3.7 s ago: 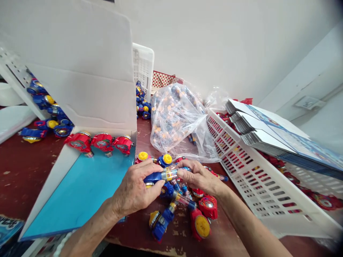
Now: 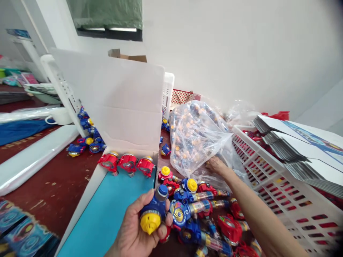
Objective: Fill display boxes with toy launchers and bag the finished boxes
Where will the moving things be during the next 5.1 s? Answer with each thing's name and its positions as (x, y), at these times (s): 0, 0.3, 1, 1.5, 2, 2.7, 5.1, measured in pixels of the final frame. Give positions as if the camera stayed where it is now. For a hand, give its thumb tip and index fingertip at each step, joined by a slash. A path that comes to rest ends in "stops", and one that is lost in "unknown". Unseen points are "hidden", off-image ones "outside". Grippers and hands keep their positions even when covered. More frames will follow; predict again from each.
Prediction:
blue toy launcher with yellow top: (152, 217) (149, 229) outside outside outside outside (76, 190)
clear tube handle with blue cap: hidden (213, 161) (198, 243) outside outside outside (84, 200)
right hand: (203, 163)/(204, 160) (207, 161)/(209, 158) (192, 254)/(197, 229) outside/(199, 256) (190, 255)/outside outside unknown

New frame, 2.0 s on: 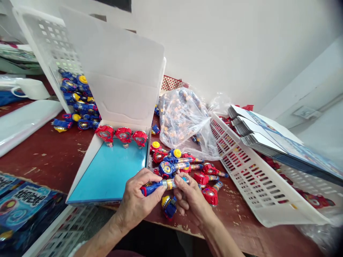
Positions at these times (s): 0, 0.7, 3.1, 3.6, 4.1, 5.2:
blue toy launcher with yellow top: (151, 188) (141, 183) (80, 148) (97, 148) (95, 146) (95, 146)
clear tube handle with blue cap: (175, 183) (165, 185) (92, 154) hidden hidden hidden
red toy launcher: (199, 194) (199, 194) (199, 194) (199, 194) hidden (138, 163)
left hand: (162, 185)/(161, 183) (156, 184)/(156, 182) (90, 151)/(93, 142) (101, 151)/(108, 145) (131, 198)/(135, 176) (114, 177)/(120, 177)
right hand: (176, 176)/(177, 184) (164, 190)/(163, 185) unknown

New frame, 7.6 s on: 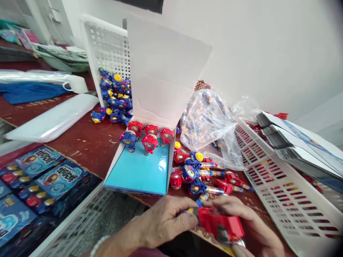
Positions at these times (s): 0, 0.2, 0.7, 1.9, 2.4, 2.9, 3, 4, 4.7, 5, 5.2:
red toy launcher: (221, 223) (182, 184) (162, 156) (150, 159) (141, 155) (144, 156) stops
red toy launcher: (224, 186) (224, 186) (224, 186) (224, 186) (224, 186) (224, 187) (224, 187) (178, 193) (157, 176) (144, 178) (134, 176)
left hand: (196, 220)/(199, 217) (171, 199)/(170, 198) (123, 160)/(116, 146) (117, 157)/(116, 147) (119, 158)/(117, 147) (135, 176)/(131, 163) (137, 179)/(134, 164) (162, 195)/(168, 208) (148, 155)/(154, 150) (145, 153)/(153, 149) (126, 139)/(144, 140)
right hand: (228, 235)/(218, 205) (195, 194)/(189, 166) (156, 161)/(160, 142) (144, 165)/(141, 146) (135, 166)/(133, 143) (232, 194)/(221, 178) (231, 195)/(222, 179) (178, 218)/(175, 172) (153, 182)/(159, 156) (136, 185)/(135, 162) (127, 187)/(127, 163)

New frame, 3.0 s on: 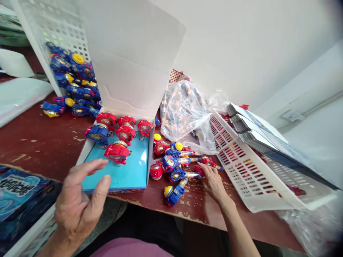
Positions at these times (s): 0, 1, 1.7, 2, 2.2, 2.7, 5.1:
blue toy launcher with clear handle: (170, 163) (170, 163) (170, 163) (170, 163) (170, 163) (169, 164) (80, 155)
red toy launcher: (200, 171) (156, 183) (132, 170) (117, 175) (106, 175) (109, 173) (109, 173)
blue toy launcher: (173, 153) (173, 153) (173, 153) (173, 153) (173, 153) hidden (173, 141)
left hand: (108, 177)/(102, 162) (137, 189)/(146, 200) (120, 149)/(128, 144) (116, 147)/(128, 142) (89, 133)/(115, 133) (120, 197)/(132, 193) (87, 158)/(94, 148)
right hand: (205, 177)/(198, 164) (153, 207)/(151, 163) (126, 177)/(131, 149) (107, 184)/(102, 158) (96, 188)/(95, 161) (172, 168)/(164, 153) (172, 144)/(183, 131)

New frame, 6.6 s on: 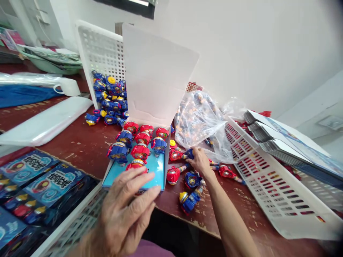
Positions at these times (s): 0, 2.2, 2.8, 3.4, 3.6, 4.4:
blue toy launcher: (191, 154) (102, 169) (112, 172) stops
blue toy launcher: (188, 201) (209, 186) (172, 153) (159, 158) (159, 155) (159, 155)
blue toy launcher: (193, 179) (193, 179) (193, 179) (193, 179) (194, 179) (187, 197)
left hand: (146, 203)/(162, 188) (100, 154)/(106, 153) (108, 162)/(113, 157) (109, 165)/(115, 151) (118, 173)/(120, 152) (172, 204)/(177, 218)
right hand: (188, 159)/(191, 148) (208, 183)/(210, 168) (166, 159)/(173, 143) (156, 163)/(160, 147) (186, 178)/(189, 161) (199, 232)/(189, 175)

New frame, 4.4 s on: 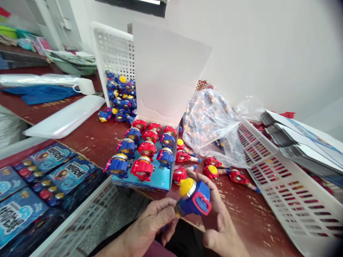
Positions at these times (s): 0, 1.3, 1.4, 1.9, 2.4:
blue toy launcher: (194, 198) (163, 172) stops
left hand: (177, 205)/(182, 220) (93, 165)/(98, 161) (103, 166)/(108, 154) (128, 168)/(136, 150) (87, 102)/(108, 106)
right hand: (205, 238)/(196, 176) (172, 171)/(179, 150) (173, 166)/(180, 145) (183, 143)/(187, 130) (194, 107)/(181, 117)

